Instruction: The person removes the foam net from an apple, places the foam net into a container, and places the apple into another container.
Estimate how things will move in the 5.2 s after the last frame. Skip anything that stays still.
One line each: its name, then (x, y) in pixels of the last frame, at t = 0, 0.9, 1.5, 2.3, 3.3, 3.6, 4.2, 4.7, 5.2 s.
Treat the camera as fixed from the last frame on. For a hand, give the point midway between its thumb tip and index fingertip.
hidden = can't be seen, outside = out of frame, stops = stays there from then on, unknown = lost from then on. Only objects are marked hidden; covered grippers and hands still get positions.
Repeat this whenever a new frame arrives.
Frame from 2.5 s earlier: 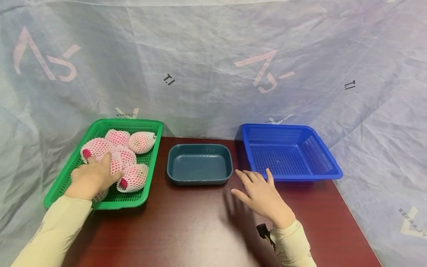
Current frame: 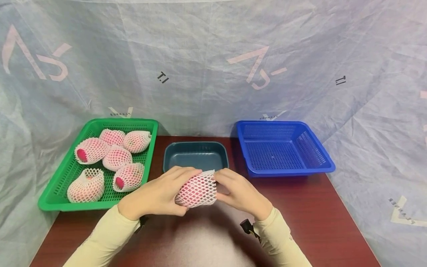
red apple: (193, 191) (208, 186) (222, 184) (229, 190) (230, 193) (228, 192) (240, 173) (255, 140) (252, 143)
white foam net: (197, 190) (203, 186) (196, 187) (188, 153) (185, 154) stops
left hand: (194, 191) (191, 189) (175, 189) (174, 151) (178, 150) (178, 167) (166, 197) (164, 201) (168, 203)
right hand: (210, 188) (209, 188) (223, 186) (231, 191) (233, 195) (231, 195) (243, 173) (259, 142) (254, 141)

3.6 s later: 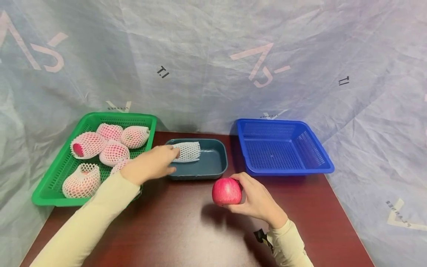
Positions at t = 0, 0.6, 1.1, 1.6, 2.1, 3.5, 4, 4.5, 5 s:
red apple: (227, 192) (239, 173) (256, 139) (252, 142) (251, 143) (255, 140) stops
left hand: (176, 164) (163, 195) (162, 199) (165, 201) (167, 199) (144, 168) (129, 167) (132, 169) (122, 170)
right hand: (229, 194) (243, 172) (259, 141) (254, 140) (256, 139) (238, 186) (238, 192) (236, 195) (235, 197)

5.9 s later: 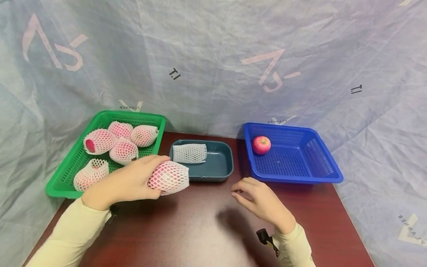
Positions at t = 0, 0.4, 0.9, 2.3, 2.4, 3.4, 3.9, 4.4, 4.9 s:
red apple: (165, 178) (191, 185) (199, 186) (241, 188) (243, 190) (251, 189) (271, 164) (283, 148) (279, 146)
white foam net: (169, 178) (195, 185) (203, 188) (196, 175) (196, 168) (192, 167) stops
left hand: (165, 175) (189, 183) (200, 185) (177, 174) (177, 166) (172, 175) (157, 196) (153, 201) (148, 203)
right hand: (233, 194) (215, 188) (209, 193) (244, 189) (245, 191) (253, 191) (275, 164) (286, 147) (281, 143)

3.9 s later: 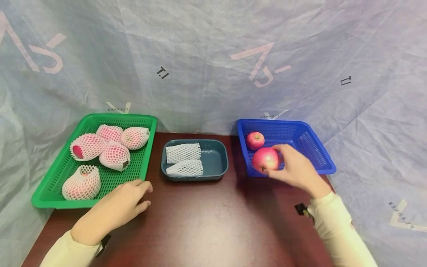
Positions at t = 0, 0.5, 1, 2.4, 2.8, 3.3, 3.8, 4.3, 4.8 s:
red apple: (266, 161) (276, 143) (272, 142) (292, 152) stops
red apple: (87, 147) (87, 147) (87, 147) (87, 147) (87, 147) (88, 147) (90, 146) (98, 140) (135, 170)
white foam net: (89, 146) (89, 146) (89, 146) (89, 146) (89, 146) (91, 147) (92, 147) (102, 140) (141, 169)
left hand: (151, 200) (146, 205) (141, 207) (150, 194) (132, 171) (97, 142) (94, 144) (101, 139) (141, 171)
right hand: (270, 160) (279, 142) (274, 138) (248, 195) (243, 199) (240, 203) (236, 207) (234, 207) (231, 205)

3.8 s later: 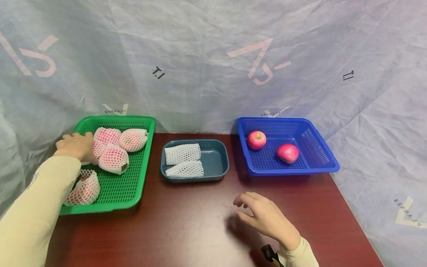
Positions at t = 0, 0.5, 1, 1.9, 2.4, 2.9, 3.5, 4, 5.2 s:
red apple: (87, 150) (94, 144) (130, 175) (184, 201) (193, 198) (204, 196) (222, 192) (236, 192) (249, 198)
white foam net: (89, 151) (98, 143) (137, 173) (190, 200) (197, 199) (199, 197) (203, 194) (194, 180) (210, 155)
left hand: (91, 147) (98, 142) (138, 175) (189, 201) (195, 195) (195, 195) (182, 197) (175, 182) (201, 150)
right hand: (237, 209) (235, 210) (231, 208) (211, 197) (205, 198) (210, 198) (225, 193) (240, 193) (251, 199)

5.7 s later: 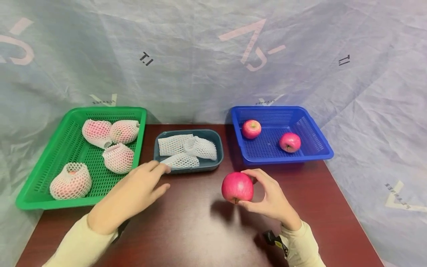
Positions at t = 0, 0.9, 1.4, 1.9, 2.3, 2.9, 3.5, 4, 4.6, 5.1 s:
red apple: (238, 188) (273, 136) (275, 127) (275, 133) stops
apple in white foam net: (71, 182) (71, 182) (71, 182) (71, 182) (71, 182) (71, 182) (71, 182) (72, 181) (74, 180) (77, 165)
left hand: (169, 177) (149, 186) (141, 189) (140, 190) (144, 188) (145, 190) (93, 170) unknown
right hand: (241, 189) (275, 136) (279, 129) (280, 131) (274, 130) (257, 180) (250, 183) (246, 186) stops

